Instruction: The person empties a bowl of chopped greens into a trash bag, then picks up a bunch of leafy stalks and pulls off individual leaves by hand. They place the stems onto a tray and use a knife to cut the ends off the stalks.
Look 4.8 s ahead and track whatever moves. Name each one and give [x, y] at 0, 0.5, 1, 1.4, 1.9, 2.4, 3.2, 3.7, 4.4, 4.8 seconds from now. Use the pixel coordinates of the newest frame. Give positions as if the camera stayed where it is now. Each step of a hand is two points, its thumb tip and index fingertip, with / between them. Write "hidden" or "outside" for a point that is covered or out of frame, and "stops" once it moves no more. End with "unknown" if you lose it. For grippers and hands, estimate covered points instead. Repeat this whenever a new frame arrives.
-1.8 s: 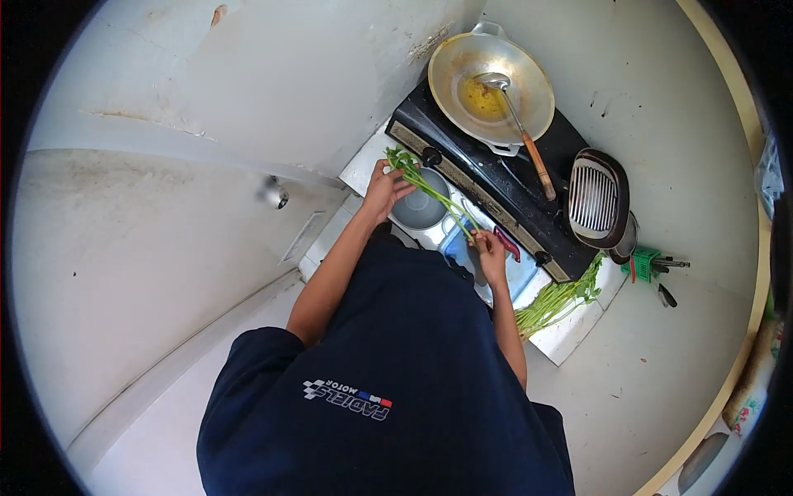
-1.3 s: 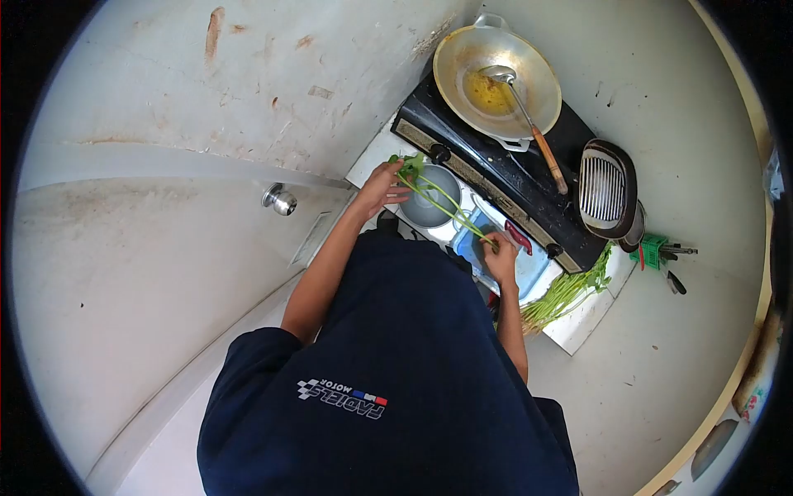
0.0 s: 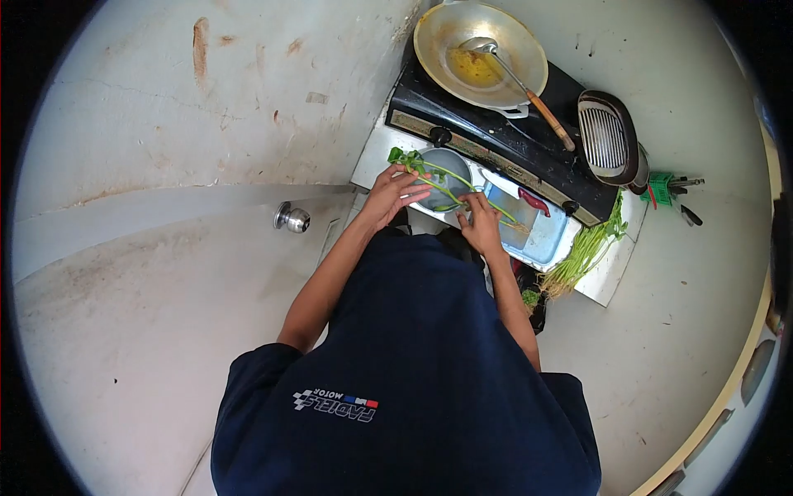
leafy green stalk: [444, 191] [456, 167] [507, 160] [515, 164] [578, 210] [617, 233] [604, 256] [594, 249] [573, 250] [602, 245]
left hand: [415, 175]/[414, 170] [417, 163]/[420, 153] [480, 197]/[488, 192] [521, 201]/[528, 189] [578, 233]/[581, 223] [612, 254]/[615, 243] [610, 241]/[610, 228] [601, 233]/[600, 232] [581, 233]/[581, 219] [605, 234]/[606, 238]
right hand: [459, 215]/[462, 202] [487, 209]/[485, 203] [519, 205]/[515, 196] [530, 215]/[535, 208] [587, 237]/[587, 229] [611, 259]/[611, 254] [625, 279]/[626, 277] [564, 252]/[562, 250] [556, 241]/[559, 238] [572, 249]/[569, 245]

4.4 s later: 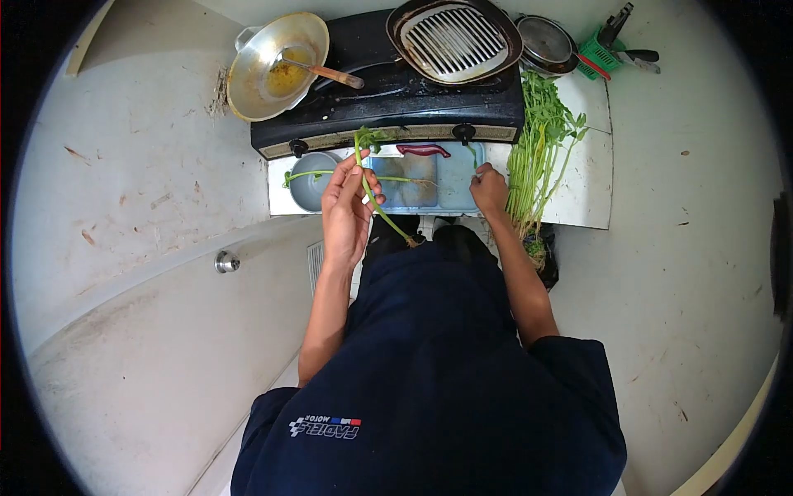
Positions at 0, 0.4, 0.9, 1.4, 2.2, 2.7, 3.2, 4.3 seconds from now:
leafy green stalk: [369, 192] [380, 166] [448, 167] [442, 180] [404, 185] [400, 182] [387, 169] [372, 168]
left hand: [357, 169]/[367, 152] [370, 152]/[386, 155] [444, 180]/[450, 170] [432, 169]/[439, 169] [427, 183]/[435, 169] [427, 188]/[438, 160] [412, 165]/[422, 151] [377, 172]/[383, 168]
right hand: [475, 178]/[480, 173] [466, 180]/[468, 176] [453, 160]/[450, 153] [450, 180]/[457, 176] [447, 245]/[459, 243] [436, 252]/[459, 253] [455, 218]/[470, 225] [465, 184]/[471, 182]

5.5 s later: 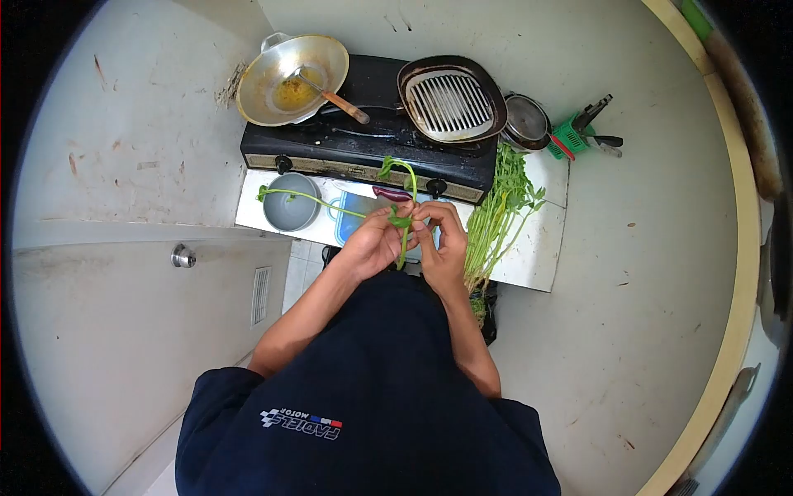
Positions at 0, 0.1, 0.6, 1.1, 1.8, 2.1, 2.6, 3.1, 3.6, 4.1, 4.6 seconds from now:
leafy green stalk: [410, 213] [414, 215] [400, 200] [385, 197] [378, 185] [376, 191] [375, 206] [377, 203] [405, 187] [419, 193] [408, 206]
left hand: [400, 210]/[412, 205] [405, 211]/[417, 208] [398, 187]/[426, 192] [399, 183]/[421, 185] [401, 187]/[417, 189] [399, 188]/[413, 191] [377, 179]/[389, 183] [377, 179]/[390, 185] [405, 182]/[423, 188] [417, 202]/[429, 204] [400, 183]/[407, 185]
right hand: [417, 220]/[420, 216] [420, 221]/[423, 217] [440, 207]/[444, 204] [457, 212]/[461, 208] [466, 223]/[471, 218] [464, 231]/[469, 227] [459, 224]/[461, 221] [436, 244]/[441, 244] [442, 208]/[431, 213] [431, 190]/[431, 188] [421, 195]/[427, 193]

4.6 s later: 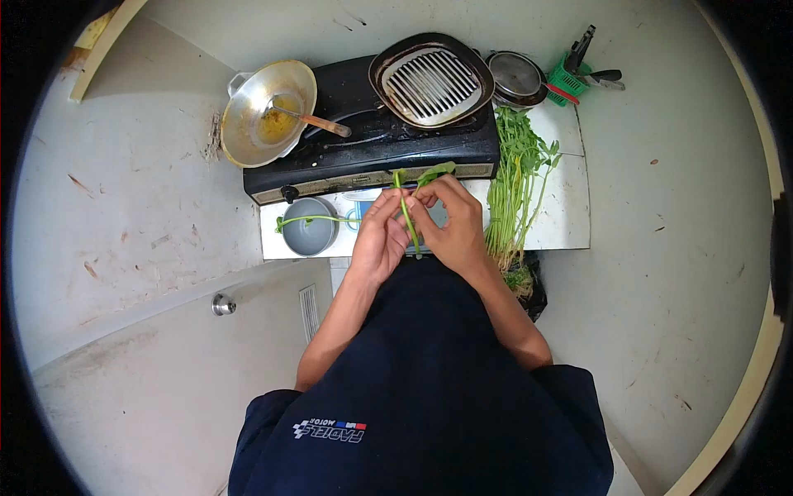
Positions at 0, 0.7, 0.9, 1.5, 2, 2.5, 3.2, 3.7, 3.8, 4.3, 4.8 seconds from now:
leafy green stalk: [406, 213] [396, 211] [392, 208] [403, 220] [392, 204] [376, 212] [355, 230] [348, 231] [351, 227] [379, 212] [422, 211]
left hand: [394, 191]/[401, 190] [424, 208]/[423, 193] [421, 201]/[423, 195] [430, 237]/[436, 225] [417, 207]/[424, 201] [378, 177]/[405, 186] [350, 197]/[375, 197] [343, 200]/[367, 197] [347, 198]/[368, 194] [380, 203]/[401, 207] [428, 222]/[436, 223]
right hand: [415, 200]/[421, 196] [441, 239]/[450, 236] [447, 249]/[457, 246] [475, 243]/[483, 247] [474, 235]/[483, 233] [472, 230]/[476, 234] [437, 225]/[441, 226] [430, 223]/[434, 221] [431, 225]/[435, 222] [429, 202]/[424, 203] [434, 203]/[431, 200]

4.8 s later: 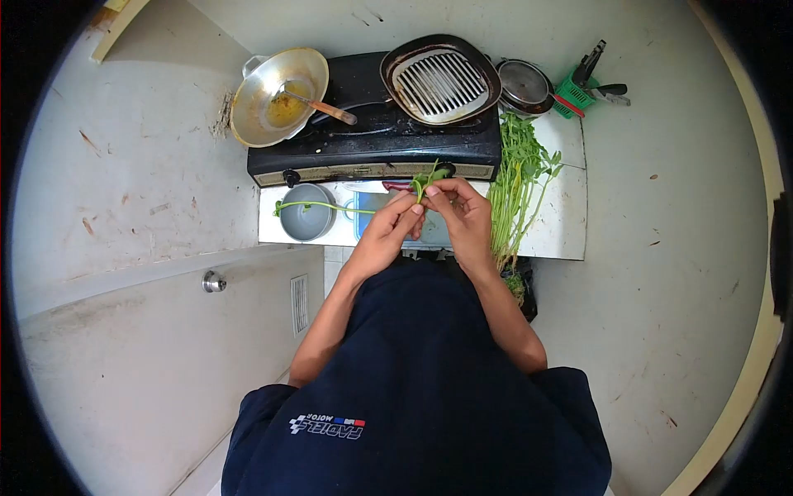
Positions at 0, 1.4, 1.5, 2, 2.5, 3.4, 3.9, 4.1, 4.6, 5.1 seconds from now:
leafy green stalk: [418, 198] [423, 229] [420, 228] [407, 232] [396, 239] [377, 224] [382, 220] [380, 220] stops
left hand: [423, 208]/[431, 212] [421, 213]/[423, 210] [418, 210]/[419, 207] [396, 210]/[408, 211] [391, 212]/[403, 203] [376, 208]/[375, 208] [382, 192]/[389, 183] [379, 188]/[388, 181] [369, 181]/[383, 175] [360, 178]/[379, 168]
right hand: [431, 191]/[428, 188] [436, 208]/[437, 209] [433, 209]/[433, 211] [423, 232]/[429, 229] [432, 259]/[434, 253] [451, 228]/[450, 222] [454, 220]/[453, 220] [457, 217]/[457, 218] [470, 220]/[466, 222] [466, 208]/[463, 207]

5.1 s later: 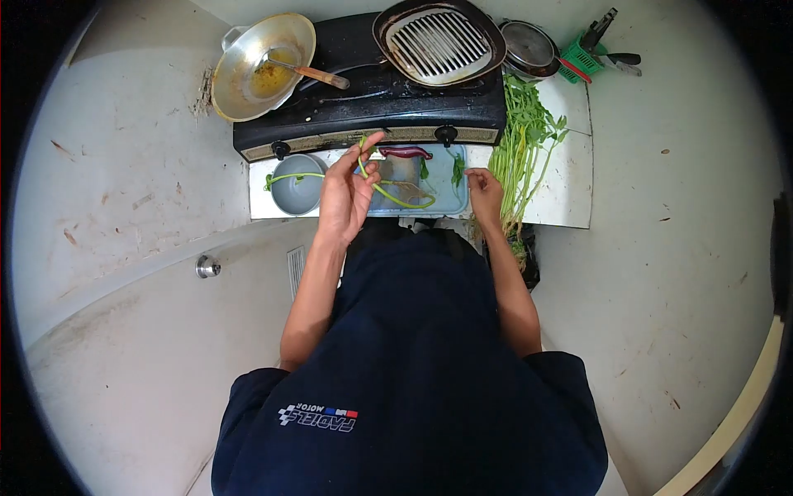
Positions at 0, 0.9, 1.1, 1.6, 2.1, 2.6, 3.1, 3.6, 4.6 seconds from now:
leafy green stalk: [377, 187] [382, 178] [389, 178] [399, 179] [394, 184] [390, 185] [384, 188] [378, 184] [397, 174]
left hand: [356, 147]/[376, 135] [372, 145]/[384, 144] [382, 145]/[395, 144] [399, 152]/[406, 150] [382, 144]/[393, 144] [402, 151]/[413, 140] [394, 152]/[402, 142] [365, 146]/[378, 132] [406, 161]/[407, 149]
right hand: [470, 174]/[467, 173] [444, 190]/[443, 194] [419, 178]/[408, 172] [411, 147]/[408, 139] [413, 164]/[416, 160] [437, 193]/[440, 188] [443, 199]/[446, 197] [456, 189]/[453, 190] [430, 165]/[422, 158]

